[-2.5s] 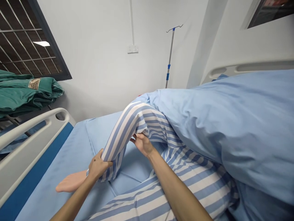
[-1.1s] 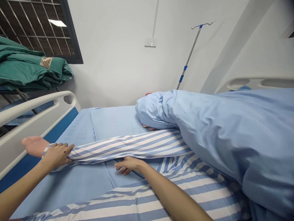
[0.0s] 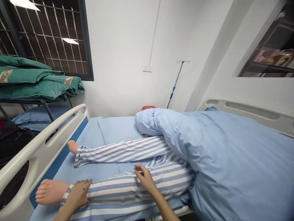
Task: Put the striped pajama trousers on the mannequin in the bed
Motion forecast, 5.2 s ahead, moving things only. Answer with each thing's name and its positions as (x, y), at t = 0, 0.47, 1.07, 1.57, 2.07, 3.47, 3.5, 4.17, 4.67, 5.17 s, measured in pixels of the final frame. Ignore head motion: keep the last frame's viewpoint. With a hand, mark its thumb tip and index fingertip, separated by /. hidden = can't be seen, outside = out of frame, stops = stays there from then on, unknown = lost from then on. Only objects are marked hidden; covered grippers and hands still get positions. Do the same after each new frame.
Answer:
mannequin leg in striped pajama trousers: (126, 187) (126, 187) (126, 187) (126, 187) (130, 178) (131, 171) (131, 172) (131, 177) (142, 164) (139, 169)
left hand: (86, 200)/(93, 182) (83, 200)/(93, 180) (91, 200)/(99, 180) (84, 200)/(94, 181) (82, 198)/(92, 178) (84, 183)/(94, 166) (82, 184)/(93, 167) (81, 194)/(92, 176) (114, 191)/(115, 180) (98, 189)/(104, 173)
right hand: (136, 171)/(135, 168) (114, 220)/(114, 216) (63, 210)/(67, 206) (134, 220)/(135, 217) (149, 197)/(147, 196) (158, 192)/(155, 190) (156, 192)/(153, 191) (158, 196)/(155, 194) (172, 184)/(169, 182) (167, 189)/(165, 187)

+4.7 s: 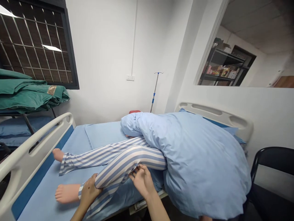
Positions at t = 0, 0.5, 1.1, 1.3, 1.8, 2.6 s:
mannequin leg in striped pajama trousers: (126, 161) (123, 165) (113, 179) (114, 178) (127, 160) (124, 170)
left hand: (100, 185)/(101, 176) (85, 185)/(91, 172) (66, 193)/(78, 179) (65, 196)/(77, 180) (96, 185)/(98, 174) (84, 192)/(90, 178)
right hand: (141, 164)/(139, 164) (138, 170)/(138, 169) (129, 185)/(130, 185) (130, 183)/(130, 184) (143, 166)/(141, 164) (137, 172)/(136, 172)

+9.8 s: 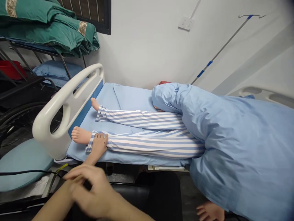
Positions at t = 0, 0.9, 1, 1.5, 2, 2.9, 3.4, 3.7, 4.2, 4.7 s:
mannequin leg in striped pajama trousers: (140, 119) (140, 119) (140, 119) (140, 119) (140, 119) (140, 119) (140, 119) (140, 119) (143, 121) (145, 122)
left hand: (104, 144)/(107, 136) (104, 138)/(108, 128) (106, 132)/(108, 126) (111, 132)/(110, 131) stops

